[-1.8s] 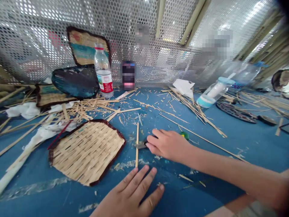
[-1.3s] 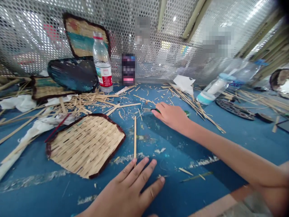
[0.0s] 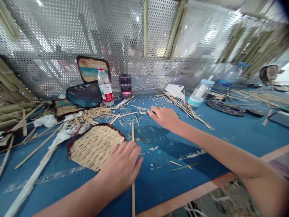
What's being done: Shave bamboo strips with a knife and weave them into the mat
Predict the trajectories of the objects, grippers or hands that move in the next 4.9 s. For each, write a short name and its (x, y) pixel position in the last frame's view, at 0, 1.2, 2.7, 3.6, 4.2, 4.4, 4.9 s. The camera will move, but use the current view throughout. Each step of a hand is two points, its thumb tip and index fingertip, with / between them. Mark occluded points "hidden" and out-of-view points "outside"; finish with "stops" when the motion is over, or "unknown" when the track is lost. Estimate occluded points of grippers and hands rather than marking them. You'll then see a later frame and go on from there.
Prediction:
thin bamboo strip: (133, 166) (137, 159) (136, 137) (135, 134) (144, 141) (138, 137) (133, 138)
green and black utility knife: (153, 113) (153, 121) (149, 132) (147, 134) (168, 104) (152, 128) (148, 139)
left hand: (141, 160)/(139, 154) (140, 141)/(137, 141) (134, 141)/(134, 142) (133, 140)/(134, 140) (138, 148)/(138, 150) (135, 144)/(135, 146) (135, 141)/(134, 144)
right hand: (148, 112)/(152, 114) (151, 124)/(152, 119) (146, 129)/(148, 129) (144, 134)/(148, 134) (158, 107)/(161, 112) (148, 129)/(153, 130) (143, 142)/(149, 140)

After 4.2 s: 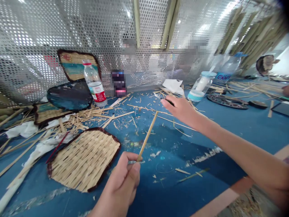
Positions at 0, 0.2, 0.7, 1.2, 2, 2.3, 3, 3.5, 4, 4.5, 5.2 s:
thin bamboo strip: (143, 148) (136, 143) (129, 144) (132, 143) (139, 145) (134, 142) (132, 142) (133, 143) (132, 145) (132, 145) (132, 143)
green and black utility knife: (168, 101) (152, 131) (148, 145) (159, 107) (160, 103) (156, 120) (147, 141) (156, 115) (147, 143) (149, 135) (147, 143)
left hand: (136, 158)/(136, 161) (132, 153)/(132, 154) (132, 149)/(131, 152) (134, 151)/(134, 159) (138, 156)/(138, 156) (133, 151)/(134, 149) (132, 150)/(132, 152) (134, 152)/(135, 152) (134, 149)/(133, 149) (134, 150)/(134, 148) (132, 153)/(134, 153)
right hand: (158, 105)/(161, 110) (147, 132)/(153, 133) (142, 150)/(149, 145) (156, 107)/(160, 111) (157, 107)/(162, 108) (151, 122)/(157, 125) (140, 147)/(147, 140) (152, 115)/(158, 119) (141, 148)/(149, 146) (145, 135)/(154, 138) (142, 143)/(153, 141)

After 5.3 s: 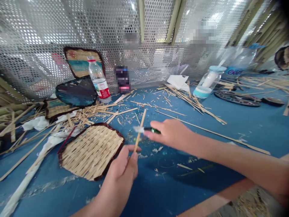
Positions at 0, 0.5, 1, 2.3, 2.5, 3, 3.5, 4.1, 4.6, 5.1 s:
thin bamboo strip: (137, 141) (136, 137) (140, 139) (138, 138) (140, 131) (139, 131) (140, 127) (150, 133) (138, 128) (139, 128)
green and black utility knife: (152, 130) (147, 142) (176, 108) (154, 116) (175, 93) (151, 134) (154, 130) (194, 84) (153, 128) (174, 98)
left hand: (137, 151)/(138, 151) (136, 146)/(137, 150) (139, 150)/(142, 153) (137, 151)/(138, 155) (137, 150)/(139, 154) (140, 151)/(139, 151) (137, 147)/(137, 145) (140, 154)/(142, 156) (134, 146)/(136, 142) (134, 147)/(138, 145)
right hand: (146, 132)/(155, 130) (140, 149)/(152, 146) (166, 93)/(165, 104) (154, 114)/(160, 116) (167, 93)/(172, 102) (147, 130)/(156, 131) (150, 128)/(160, 134) (183, 80)/(183, 92) (146, 131)/(153, 133) (171, 90)/(174, 104)

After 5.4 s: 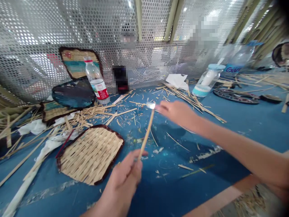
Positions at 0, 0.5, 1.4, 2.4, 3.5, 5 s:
thin bamboo strip: (146, 139) (142, 130) (141, 133) (139, 133) (141, 130) (137, 128)
green and black utility knife: (161, 108) (156, 125) hidden (153, 129) (156, 127) (156, 117)
left hand: (141, 160)/(146, 156) (137, 150)/(140, 146) (138, 153)/(141, 151) (139, 153)/(141, 152) (136, 153)/(140, 154) (134, 146)/(137, 147)
right hand: (159, 108)/(166, 112) (148, 129)/(158, 131) unknown

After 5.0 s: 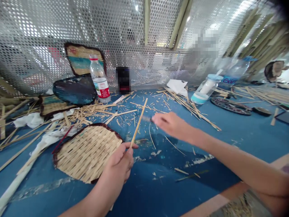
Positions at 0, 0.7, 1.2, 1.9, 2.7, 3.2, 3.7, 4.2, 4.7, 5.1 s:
thin bamboo strip: (137, 129) (140, 132) (140, 130) (139, 132) (141, 136) (150, 138) (138, 130) (145, 133) (138, 132) (142, 131)
green and black utility knife: (157, 120) (154, 125) (172, 106) (161, 115) (155, 115) (184, 92) (153, 129) (181, 102) (152, 128) (179, 97)
left hand: (133, 146)/(136, 148) (135, 149)/(138, 151) (135, 151)/(139, 153) (135, 151)/(139, 154) (136, 155)/(138, 158) (140, 159)/(142, 166) (133, 149)/(135, 151) (136, 155)/(139, 159) (134, 149)/(136, 153) (134, 152)/(138, 154)
right hand: (155, 117)/(162, 126) (146, 127)/(155, 134) (170, 100)/(174, 111) (161, 111)/(167, 120) (150, 116)/(159, 122) (176, 89)/(178, 101) (147, 129)/(158, 136) (175, 91)/(177, 104) (146, 129)/(157, 134) (176, 92)/(179, 105)

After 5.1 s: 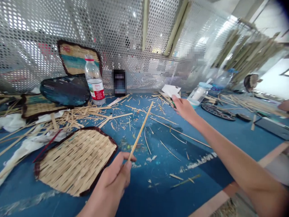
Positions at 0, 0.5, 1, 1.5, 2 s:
thin bamboo strip: (138, 137) (132, 135) (146, 142) (136, 138) (144, 136)
green and black utility knife: (174, 103) (145, 142) (187, 100) (148, 137) (165, 109)
left hand: (129, 159)/(133, 161) (129, 154)/(130, 155) (135, 164)/(138, 170) (130, 159)/(133, 164) (134, 163)/(137, 165)
right hand: (171, 98)/(173, 110) (140, 141)/(152, 145) (176, 95)/(179, 106) (143, 136)/(151, 141) (164, 108)/(165, 110)

